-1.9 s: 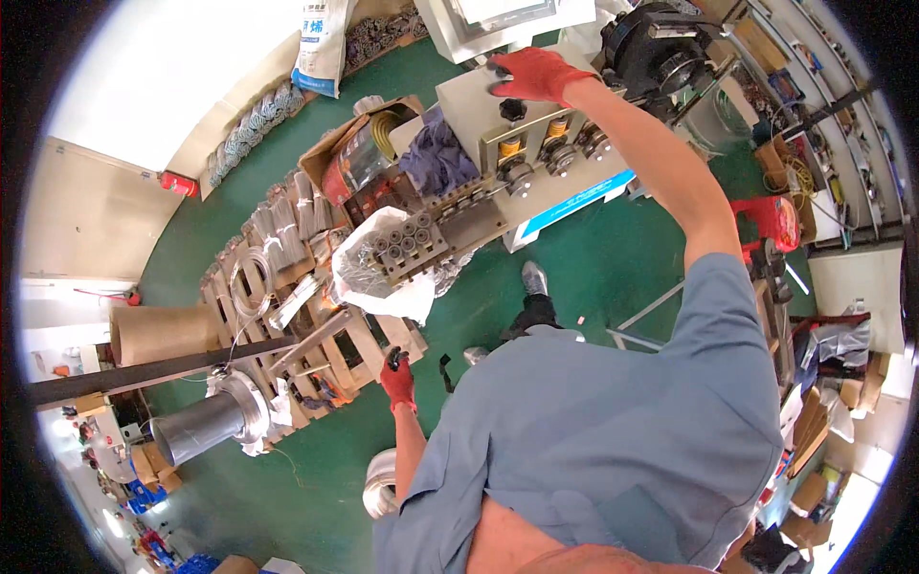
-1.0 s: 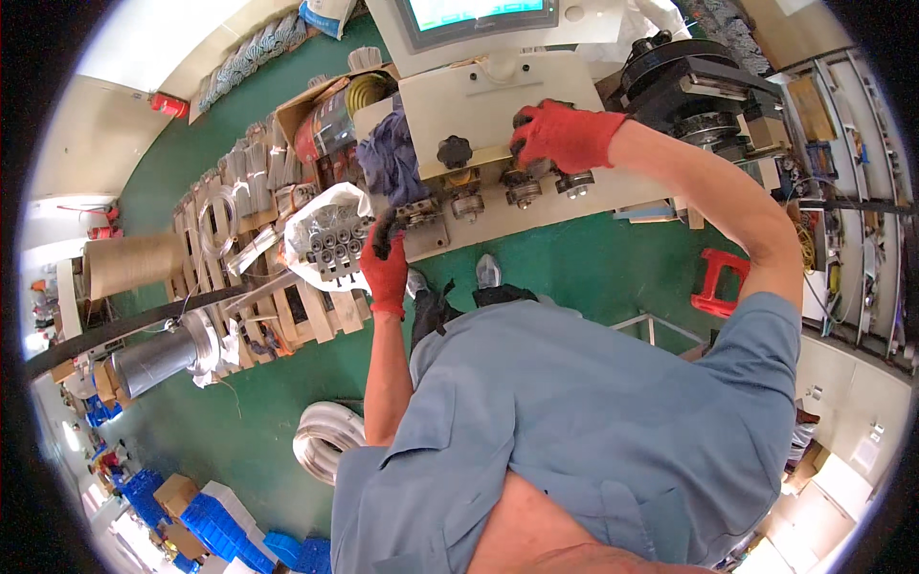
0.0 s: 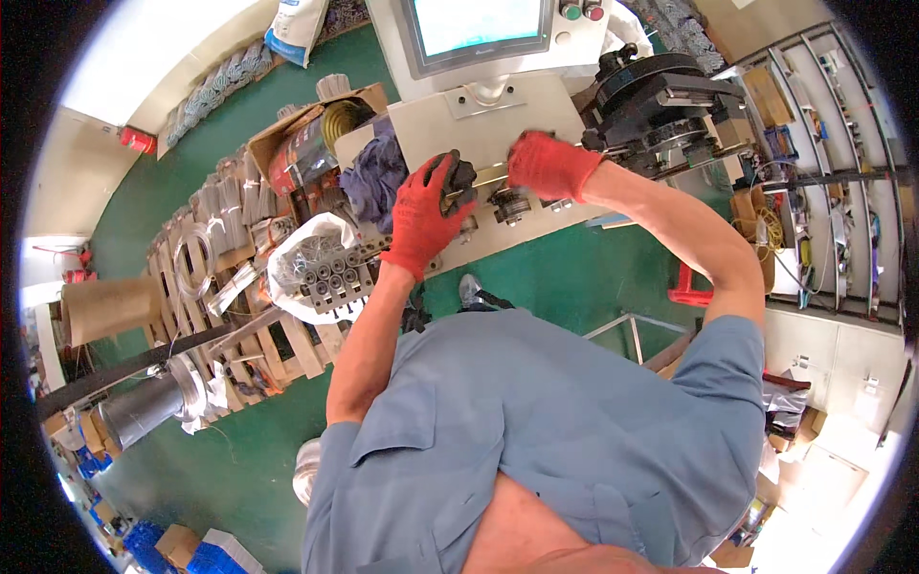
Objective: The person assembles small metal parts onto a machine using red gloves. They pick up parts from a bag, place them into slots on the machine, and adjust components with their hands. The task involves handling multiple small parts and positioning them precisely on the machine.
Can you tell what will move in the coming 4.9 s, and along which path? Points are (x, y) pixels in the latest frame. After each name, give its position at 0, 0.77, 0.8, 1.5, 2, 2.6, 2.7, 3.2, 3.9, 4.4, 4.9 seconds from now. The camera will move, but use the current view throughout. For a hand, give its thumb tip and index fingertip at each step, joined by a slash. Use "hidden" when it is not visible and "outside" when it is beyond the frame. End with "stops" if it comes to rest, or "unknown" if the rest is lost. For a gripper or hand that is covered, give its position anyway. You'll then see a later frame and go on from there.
left hand: (470, 203)/(452, 154) (453, 208)/(429, 164) (451, 209)/(427, 165) (382, 223)/(359, 198) (303, 269)/(278, 257) (283, 321)/(280, 301) (279, 323)/(279, 304) (289, 314)/(292, 302) (291, 313)/(291, 296) (276, 304)/(269, 282) (421, 279)/(422, 252)
right hand: (531, 186)/(520, 175) (576, 143)/(587, 126) (584, 148)/(596, 132) (587, 137)/(599, 124) (605, 150)/(603, 123) (613, 147)/(596, 110) (612, 147)/(605, 107) (540, 257)/(546, 228) (480, 225)/(473, 221) (526, 229)/(529, 221) (589, 219)/(586, 208)

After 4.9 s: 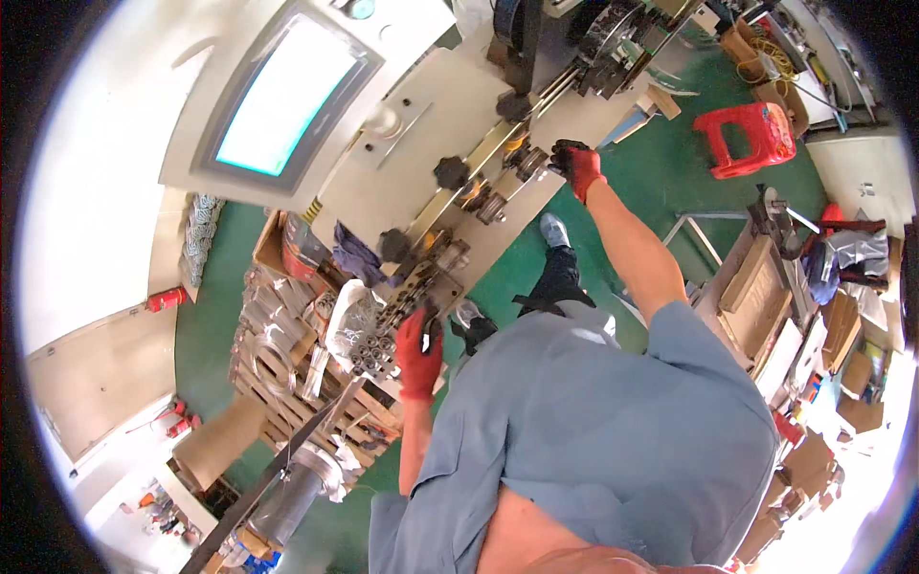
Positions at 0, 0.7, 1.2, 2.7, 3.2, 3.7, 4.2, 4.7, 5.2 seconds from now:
left hand: (437, 331)/(423, 309) (493, 207)/(473, 198) (487, 209)/(468, 203) (483, 216)/(460, 208) (482, 210)/(467, 198) (472, 211)/(450, 204) (475, 217)/(458, 205) (502, 206)/(480, 198) (510, 199)/(503, 196)
right hand: (566, 155)/(556, 145) (532, 128)/(522, 126) (528, 134)/(519, 133) (516, 142)/(513, 144) (529, 122)/(526, 124) (527, 120)/(524, 120) (522, 136)/(520, 134) (514, 170)/(507, 170) (530, 155)/(527, 158)

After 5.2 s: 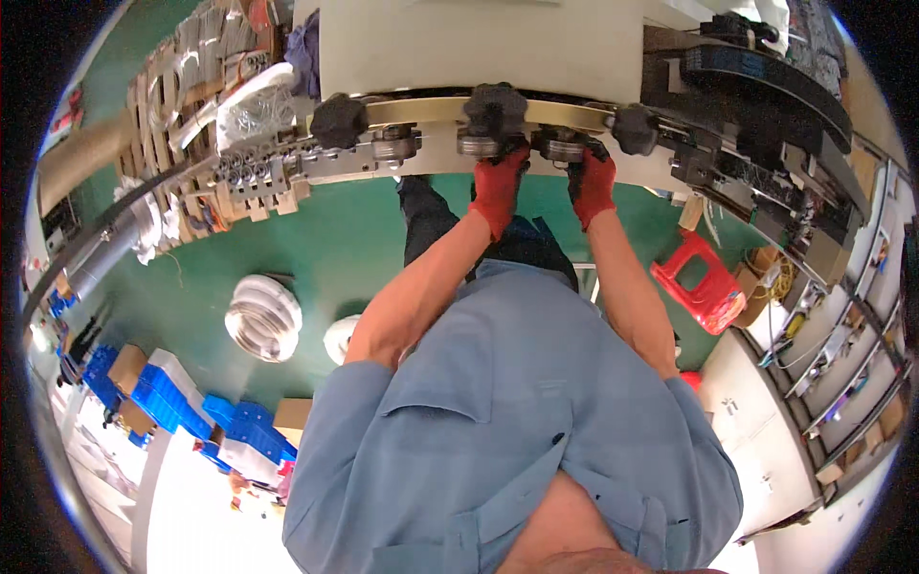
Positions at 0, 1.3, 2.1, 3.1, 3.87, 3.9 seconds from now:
right hand: (581, 145)/(576, 142) (594, 173)/(590, 161) (668, 166)/(624, 108) (642, 168)/(610, 94) (653, 164)/(657, 97) (650, 165)/(659, 99)

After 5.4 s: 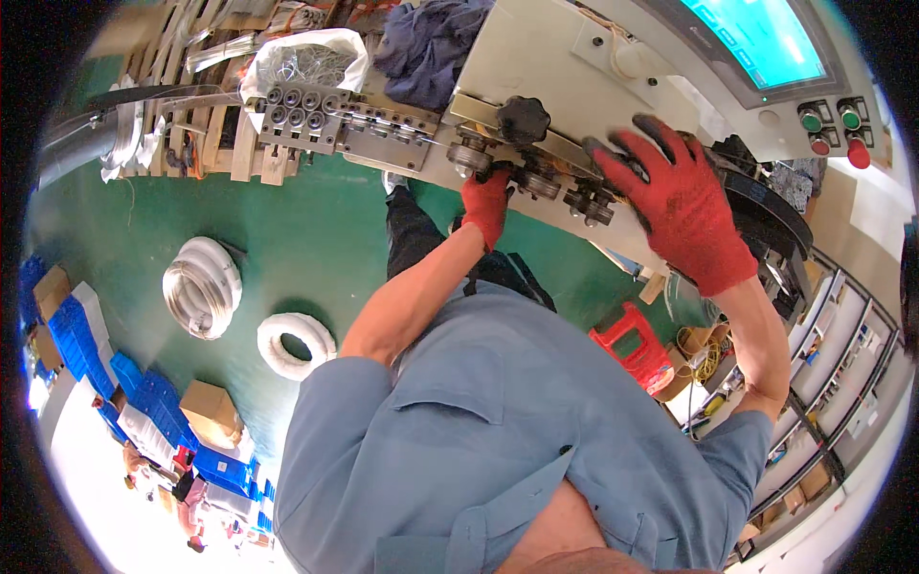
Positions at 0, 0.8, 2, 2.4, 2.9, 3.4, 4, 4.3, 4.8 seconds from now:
black star knob: (523, 119) (523, 119) (523, 119) (523, 119) (523, 119) (523, 119) (544, 124) (543, 127) (528, 122)
left hand: (505, 167)/(503, 161) (506, 165)/(508, 163) (510, 165)/(508, 161) (510, 164)/(509, 161) (513, 162)/(510, 160) (505, 174)/(503, 173) (458, 152)/(462, 148) stops
right hand: (633, 197)/(604, 131) (632, 208)/(614, 147) (635, 194)/(601, 163) (627, 185)/(629, 130) (637, 191)/(619, 135) (613, 179)/(579, 106) (576, 170)/(552, 91) (588, 164)/(561, 85) (569, 141)/(536, 63)

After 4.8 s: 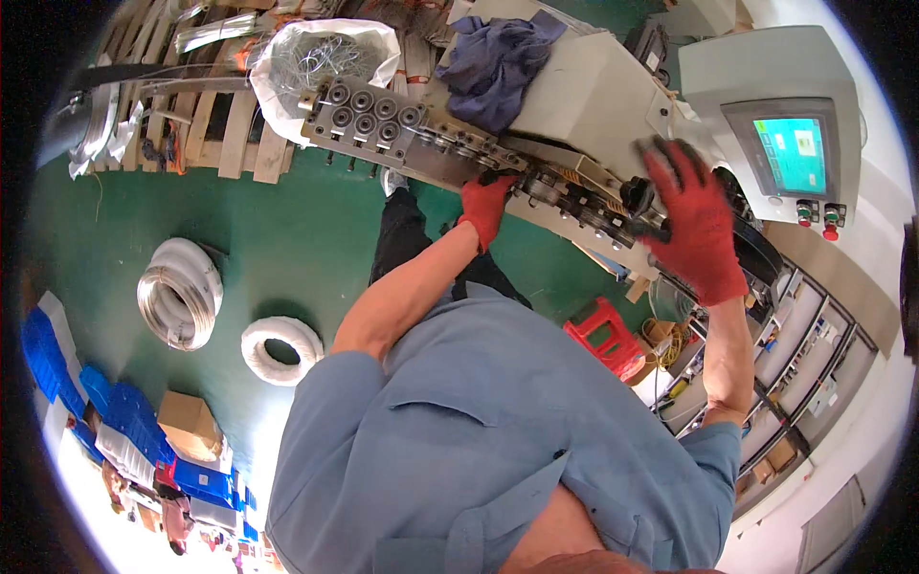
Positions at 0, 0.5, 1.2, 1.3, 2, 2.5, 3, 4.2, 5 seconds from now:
left hand: (512, 175)/(509, 171) (507, 175)/(503, 173) (508, 175)/(504, 174) (506, 173)/(502, 174) (505, 174)/(503, 174) (504, 172)/(502, 169) (321, 189)/(337, 181) (334, 170)/(340, 173) (334, 171)/(338, 170)
right hand: (656, 208)/(652, 148) (653, 225)/(649, 157) (645, 224)/(640, 171) (645, 224)/(647, 168) (637, 219)/(650, 165) (628, 217)/(626, 166) (563, 239)/(591, 209) (383, 184)/(377, 180) (352, 175)/(355, 167)

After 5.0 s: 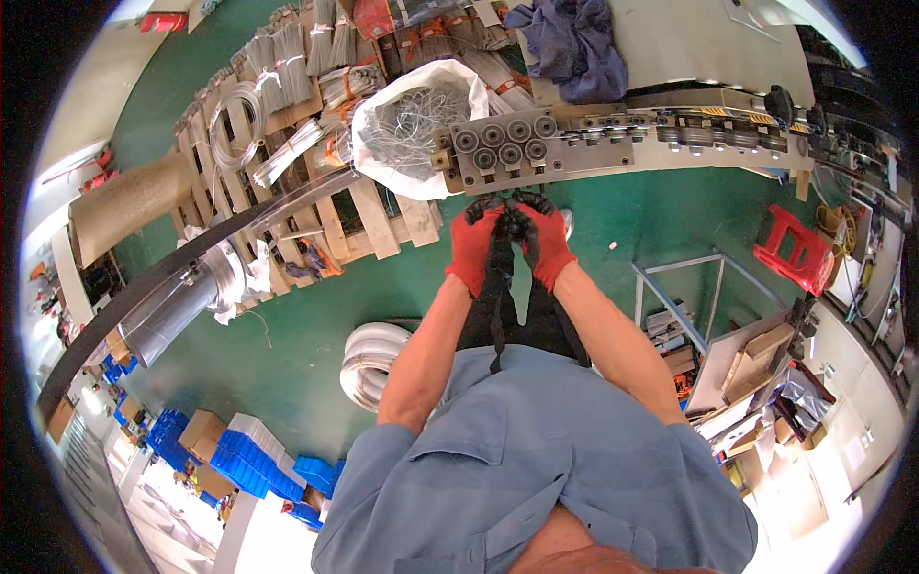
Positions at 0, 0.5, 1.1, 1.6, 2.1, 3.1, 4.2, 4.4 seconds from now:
left hand: (497, 208)/(499, 205) (498, 207)/(500, 205) (497, 218)/(497, 207) (581, 228)/(581, 209) (553, 190)/(560, 180) stops
right hand: (517, 204)/(515, 196) (524, 197)/(514, 198) (541, 229)/(534, 213) (616, 122)/(594, 101) (621, 110)/(617, 91) (616, 91)/(625, 66) (642, 89)/(645, 71) (654, 101)/(660, 78)

